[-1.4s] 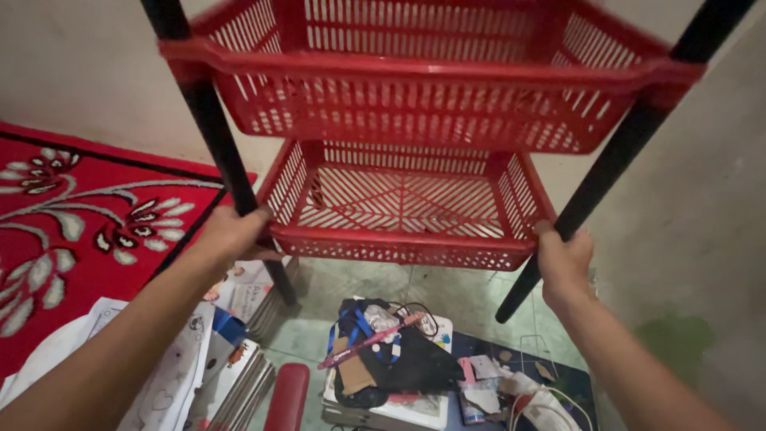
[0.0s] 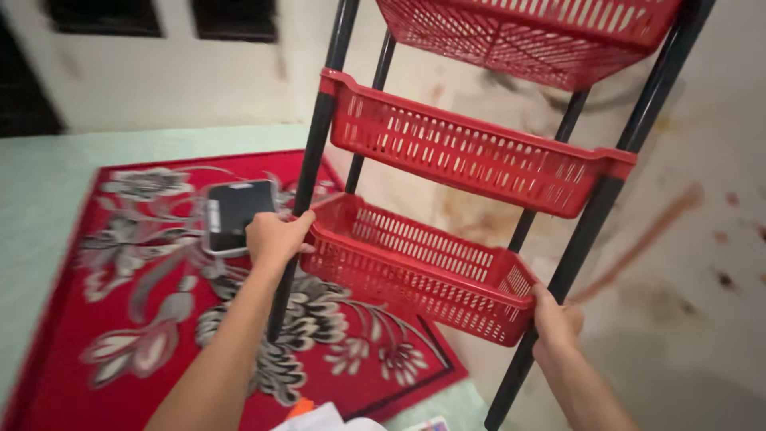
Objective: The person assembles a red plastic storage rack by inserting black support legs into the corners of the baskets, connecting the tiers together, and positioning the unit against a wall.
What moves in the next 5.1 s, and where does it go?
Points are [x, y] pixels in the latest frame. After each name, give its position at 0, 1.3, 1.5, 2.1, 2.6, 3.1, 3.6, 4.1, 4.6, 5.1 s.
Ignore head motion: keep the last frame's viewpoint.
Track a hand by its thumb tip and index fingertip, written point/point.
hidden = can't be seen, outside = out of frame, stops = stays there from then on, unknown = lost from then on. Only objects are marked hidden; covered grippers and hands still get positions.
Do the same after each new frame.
red tiered rack with black poles: [491, 90] outside outside outside outside outside [359, 40] [386, 103] [384, 128] [383, 129]
red plastic basket: [416, 273] outside outside outside outside [69, 51] [213, 73] [275, 110] [284, 121] [285, 127]
black support leg: [280, 302] hidden hidden outside outside outside [126, 29] [224, 62] [255, 81] [258, 83]
black support leg: [510, 383] outside outside outside outside [86, 141] [201, 115] [250, 143] [241, 130] [247, 139]
black support leg: hidden hidden hidden outside outside outside [156, 72] [235, 96] [257, 102] [260, 107]
black support leg: [354, 174] outside outside outside outside [116, 28] [250, 57] [306, 97] [319, 114] [319, 117]
right hand: [539, 288]/[539, 299] [299, 342]/[312, 348] [295, 353]/[316, 357] [210, 283]/[232, 291] [165, 229]/[190, 247] [235, 111]/[250, 133] [288, 126]/[294, 146] [320, 157]/[317, 174] [309, 164]/[300, 178] [284, 172]/[292, 185]

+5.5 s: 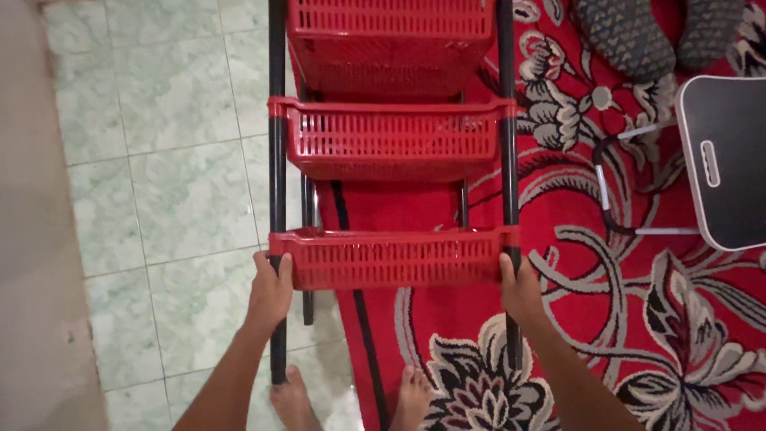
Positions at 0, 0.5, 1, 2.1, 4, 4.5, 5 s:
red tiered rack with black poles: [393, 90] [382, 102] stops
black support leg: [278, 323] [289, 357] [396, 336] [385, 347] hidden hidden [393, 320]
black support leg: [513, 314] [504, 355] [426, 326] [402, 355] hidden hidden [404, 323]
black support leg: [308, 306] [383, 286] stops
left hand: [286, 256]/[273, 255] [290, 298]/[280, 295] [387, 317]/[386, 323] [383, 327]/[374, 322] unknown
right hand: [504, 257]/[505, 266] [503, 301]/[499, 314] [419, 334]/[424, 325] [398, 326]/[406, 328] [429, 311]/[441, 293] [440, 310]/[456, 295] [463, 278]/[500, 269]

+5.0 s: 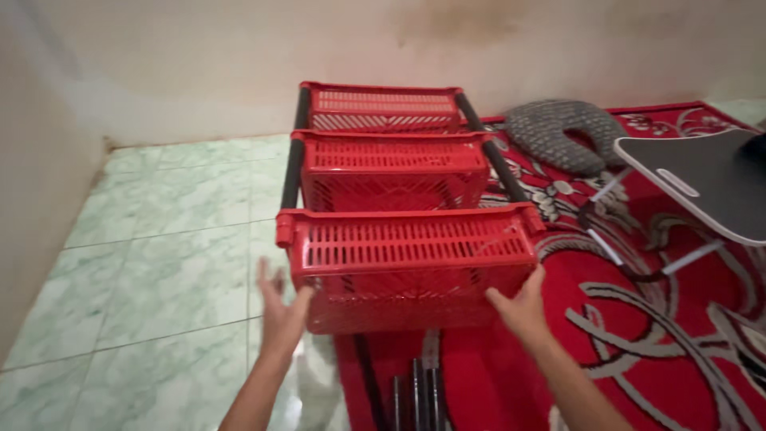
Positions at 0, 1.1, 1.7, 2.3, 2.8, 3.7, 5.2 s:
red tiered rack with black poles: [389, 144] [389, 126] [389, 119] [390, 120] [389, 127] [399, 111] [402, 135]
red plastic basket: [410, 266] [410, 235] [414, 217] [412, 206] [409, 227] [424, 232] [427, 242]
left hand: [311, 284]/[263, 256] [317, 225]/[288, 200] [300, 181]/[294, 186] [297, 164]/[311, 176] [303, 193]/[303, 196] [296, 193]/[301, 203] [281, 193]/[293, 204]
right hand: [493, 287]/[533, 256] [490, 268]/[522, 235] [511, 205]/[536, 189] [516, 186]/[514, 183] [517, 214]/[516, 210] [538, 206]/[520, 213] [536, 202]/[514, 215]

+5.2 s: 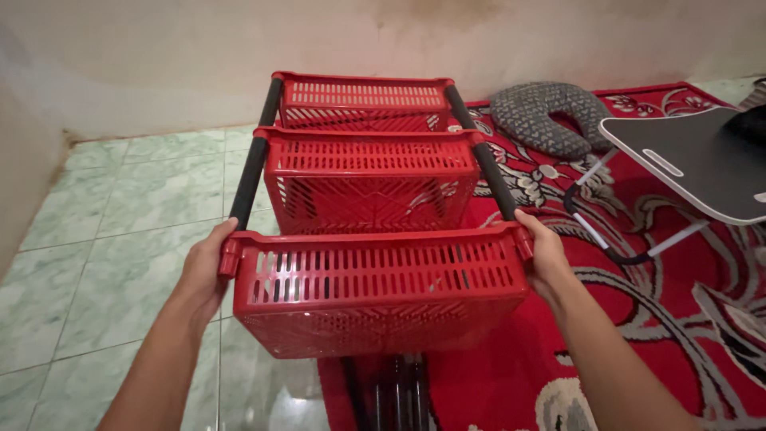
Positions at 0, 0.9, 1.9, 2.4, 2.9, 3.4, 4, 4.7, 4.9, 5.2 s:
red tiered rack with black poles: [369, 146] [369, 151] [379, 156] [370, 160] stops
red plastic basket: [381, 287] [366, 290] [373, 298] [380, 308] [408, 337] [426, 355] [420, 334] [432, 368] [421, 364] [397, 346]
black support leg: hidden hidden hidden hidden [279, 296] [281, 300] [281, 315] [273, 317] [262, 328] [247, 345]
left hand: [233, 221]/[250, 231] [503, 197]/[501, 197] [498, 242]/[448, 247] [189, 248]/[171, 244] [218, 334]/[262, 326] [238, 336]/[265, 341] [264, 345]/[270, 354] [290, 358]/[296, 346] [292, 355]/[301, 348] [261, 345]/[271, 351]
right hand: [520, 211]/[497, 227] [531, 227]/[505, 229] [499, 306]/[489, 290] [513, 295]/[497, 288] [527, 331]/[516, 327] [555, 346]/[543, 342] [599, 309]/[563, 292] [362, 354]/[414, 340] [363, 328]/[396, 315] [325, 338]/[358, 313]

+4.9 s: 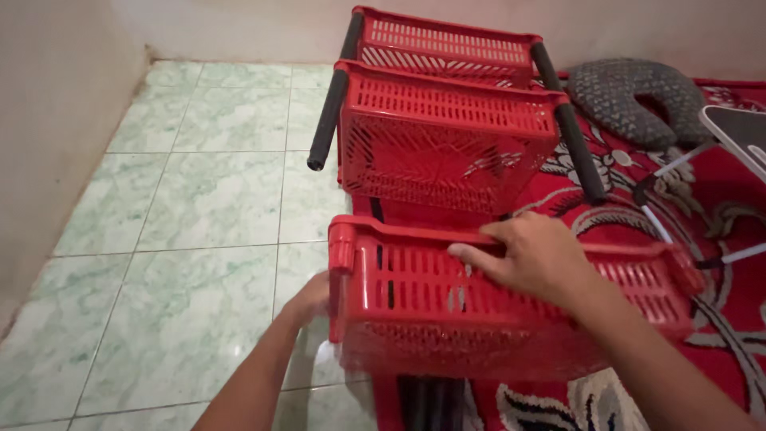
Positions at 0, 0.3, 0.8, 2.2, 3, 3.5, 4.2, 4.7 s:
red plastic basket: [509, 299] [491, 277] [379, 242] [221, 230] [195, 220] [218, 245] [239, 287] [190, 299]
black support leg: [412, 406] [412, 406] [412, 406] [412, 406] [412, 406] [412, 406] [438, 370] [409, 325]
black support leg: [325, 251] [308, 263] [166, 287] [1, 355] [40, 406] [35, 406] outside outside
left hand: [351, 280]/[357, 276] [322, 266]/[329, 273] [172, 276]/[188, 301] outside [54, 279]/outside [231, 288]/[224, 176] [324, 221]/[316, 216] [292, 236]/[275, 238]
right hand: [457, 256]/[486, 252] [422, 257]/[451, 243] [286, 185]/[333, 192] [114, 218]/[188, 199] [145, 234]/[171, 206] [388, 239]/[396, 234] [420, 335]/[440, 328] [385, 254]/[387, 269]

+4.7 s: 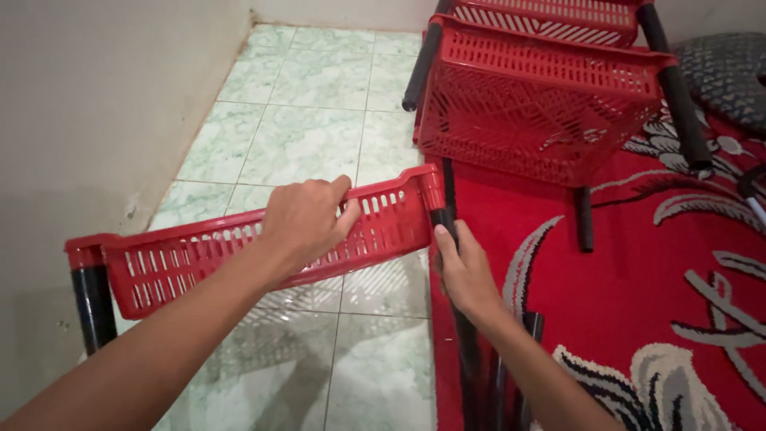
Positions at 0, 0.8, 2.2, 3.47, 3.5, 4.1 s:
red plastic basket: [263, 245] [258, 252] [254, 266] [255, 233] [259, 225] [273, 187]
black support leg: [500, 385] [500, 385] [500, 385] [466, 326] [467, 320] [455, 200]
black support leg: [458, 293] [447, 282] [448, 278] [432, 302] [427, 296] [117, 268]
black support leg: [98, 323] [97, 332] [106, 351] [105, 293] [109, 285] [200, 338]
left hand: [354, 201]/[338, 201] [361, 200]/[334, 200] [405, 186]/[416, 170] [427, 189]/[391, 187] [419, 178]/[382, 179] [69, 108]/[105, 136]
right hand: [440, 229]/[440, 245] [419, 227]/[443, 228] [414, 209]/[432, 219] [457, 275]/[464, 282] [456, 266]/[458, 274] [414, 134]/[405, 133]

